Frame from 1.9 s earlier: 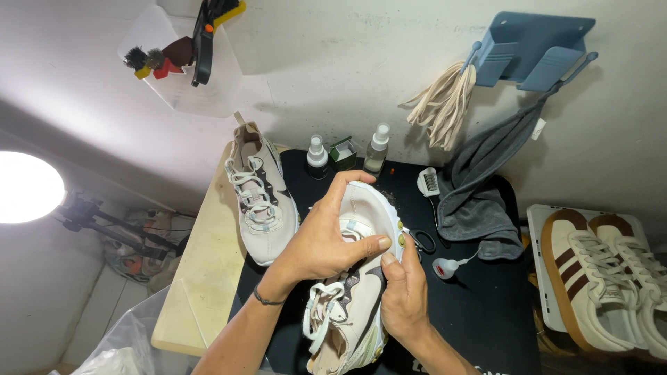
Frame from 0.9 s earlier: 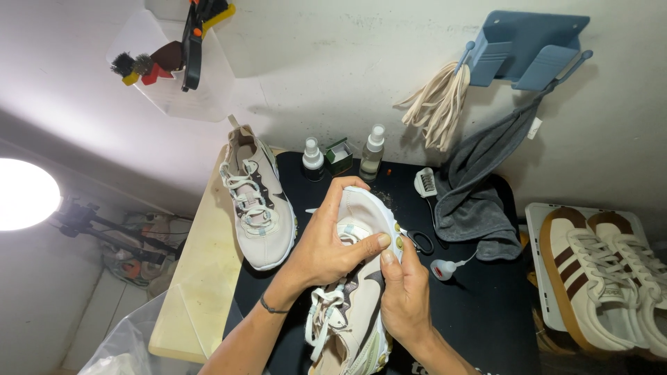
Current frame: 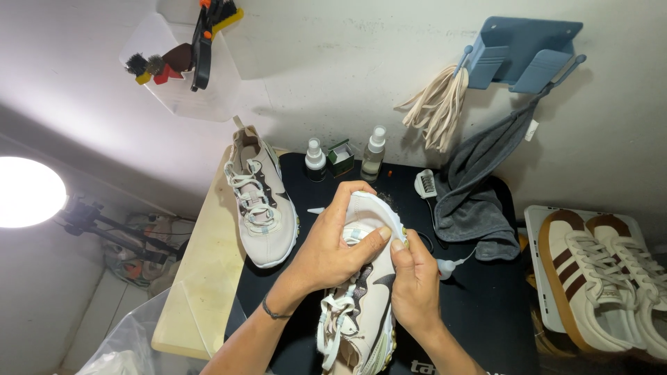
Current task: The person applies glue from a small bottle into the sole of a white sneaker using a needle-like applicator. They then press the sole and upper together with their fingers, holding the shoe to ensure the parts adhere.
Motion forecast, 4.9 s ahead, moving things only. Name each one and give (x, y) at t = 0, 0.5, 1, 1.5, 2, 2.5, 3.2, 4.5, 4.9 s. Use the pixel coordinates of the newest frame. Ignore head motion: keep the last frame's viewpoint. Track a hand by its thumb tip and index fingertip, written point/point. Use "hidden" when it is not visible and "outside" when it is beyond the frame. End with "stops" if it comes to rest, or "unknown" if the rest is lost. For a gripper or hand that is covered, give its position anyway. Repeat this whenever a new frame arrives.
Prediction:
white sneaker with dark swoosh: (360, 290) (357, 292) (351, 288) (351, 281) (341, 273) (333, 269) (334, 270) (343, 274) (361, 265)
left hand: (386, 230)/(375, 198) (378, 234)/(377, 199) (383, 221)/(373, 200) (378, 208)/(370, 195) (360, 193)/(358, 185) (363, 222)/(353, 165) (360, 233)/(344, 155) (344, 190)/(345, 186) (348, 220)/(344, 178)
right hand: (399, 241)/(395, 261) (395, 237)/(388, 254) (391, 238)/(381, 251) (396, 242)/(393, 257) (378, 244)/(373, 217) (354, 255)/(365, 212) (352, 260)/(364, 217) (374, 246)/(353, 222) (398, 234)/(358, 217)

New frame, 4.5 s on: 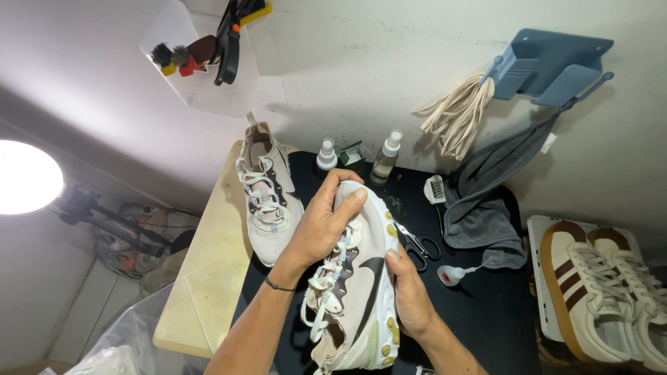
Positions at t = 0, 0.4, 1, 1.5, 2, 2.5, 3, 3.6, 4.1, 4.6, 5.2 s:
white sneaker with dark swoosh: (356, 277) (376, 269) (375, 283) (376, 286) (379, 282) (384, 283) (399, 287) (367, 265) (346, 247) (349, 245) (351, 241)
left hand: (363, 193)/(362, 188) (369, 224)/(364, 181) (378, 268)/(358, 193) (381, 272)/(363, 197) (379, 273)/(367, 197) (371, 218)/(374, 200) (388, 234)/(396, 193) (367, 218)/(384, 201) (335, 192)/(366, 198) (322, 185)/(359, 180) (314, 187)/(345, 174)
right hand: (390, 250)/(366, 225) (414, 240)/(371, 219) (411, 247)/(391, 230) (417, 240)/(405, 252) (419, 236)/(402, 229) (425, 224)/(415, 248) (409, 222)/(399, 217) (413, 219)/(392, 205) (381, 284)/(383, 244) (383, 264)/(413, 250) (359, 305)/(355, 290)

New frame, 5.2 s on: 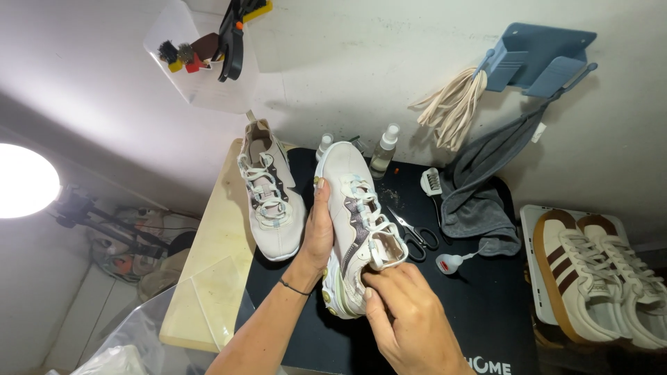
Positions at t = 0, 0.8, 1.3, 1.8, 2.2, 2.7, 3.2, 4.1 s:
white sneaker with dark swoosh: (356, 231) (361, 235) (363, 237) (363, 237) (364, 242) (365, 240) (373, 242) (351, 251)
left hand: (320, 180)/(348, 169) (326, 184)/(351, 172) (331, 184)/(357, 173) (331, 184)/(353, 179) (338, 185)/(365, 186) (338, 190)/(363, 180) (347, 194)/(358, 178) (315, 189)/(375, 172)
right hand: (367, 292)/(362, 278) (413, 266)/(412, 255) (387, 265)/(405, 237) (409, 258)/(411, 234) (434, 244)/(424, 231) (380, 307)/(371, 311) (374, 273)/(363, 275) (385, 316)/(379, 316)

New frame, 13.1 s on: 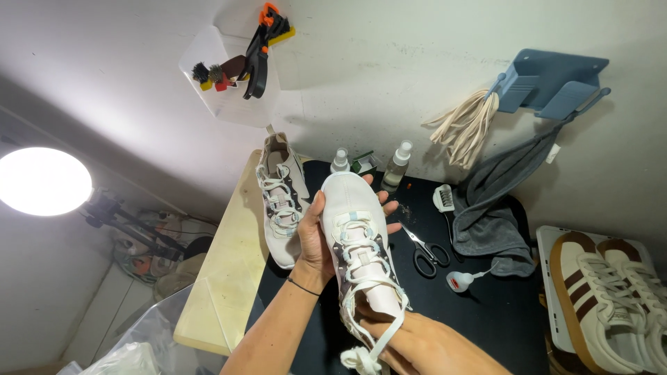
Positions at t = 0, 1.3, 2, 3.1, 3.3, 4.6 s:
white sneaker with dark swoosh: (361, 260) (365, 274) (382, 271) (378, 265) (376, 266) (378, 271)
left hand: (321, 193)/(370, 178) (387, 222)/(376, 173) (415, 223)/(397, 186) (408, 234)/(399, 194) (402, 234)/(396, 194) (410, 227)/(392, 193)
right hand: (379, 354)/(358, 334) (422, 228)/(393, 196) (434, 227)/(380, 215) (429, 237)/(402, 202) (427, 237)/(405, 204) (427, 231)/(380, 218)

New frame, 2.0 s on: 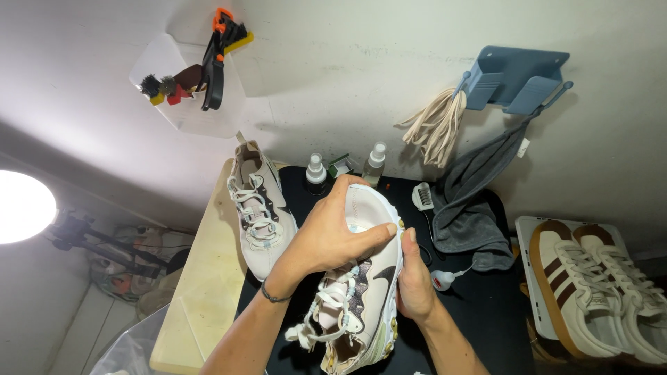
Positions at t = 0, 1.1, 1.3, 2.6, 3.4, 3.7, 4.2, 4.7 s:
left hand: (389, 229)/(370, 191) (383, 241)/(372, 199) (377, 241)/(370, 199) (385, 233)/(366, 199) (382, 233)/(362, 198) (384, 233)/(364, 199) (369, 204)/(372, 200) (370, 199)/(375, 203)
right hand: (411, 230)/(357, 220) (404, 242)/(377, 206) (403, 242)/(381, 208) (403, 235)/(357, 224) (401, 232)/(357, 224) (398, 231)/(365, 215) (391, 230)/(378, 231) (391, 229)/(376, 242)

